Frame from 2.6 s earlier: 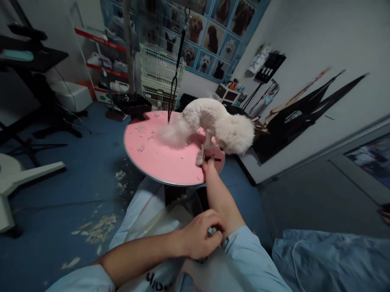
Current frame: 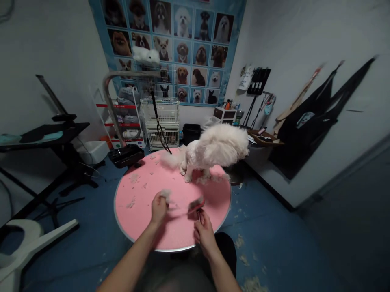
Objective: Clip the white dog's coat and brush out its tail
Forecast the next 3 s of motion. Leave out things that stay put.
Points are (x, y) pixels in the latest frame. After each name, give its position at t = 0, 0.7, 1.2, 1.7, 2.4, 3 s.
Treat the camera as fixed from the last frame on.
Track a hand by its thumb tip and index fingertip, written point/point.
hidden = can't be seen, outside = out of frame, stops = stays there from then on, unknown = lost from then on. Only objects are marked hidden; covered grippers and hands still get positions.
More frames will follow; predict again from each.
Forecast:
red-handled slicker brush: (197, 208) (194, 201) hidden hidden (222, 194) (193, 169)
fluffy white dog: (210, 151) (210, 151) (210, 151) (198, 174) (197, 176) (192, 179)
tuft of white fur: (165, 195) (121, 210) hidden hidden hidden hidden
left hand: (170, 196)/(172, 197) (137, 211)/(139, 215) (162, 162)/(163, 157) (207, 181)/(205, 185) (195, 185)/(187, 169) (189, 196)/(191, 199)
right hand: (193, 221)/(196, 211) (189, 212)/(191, 213) unknown

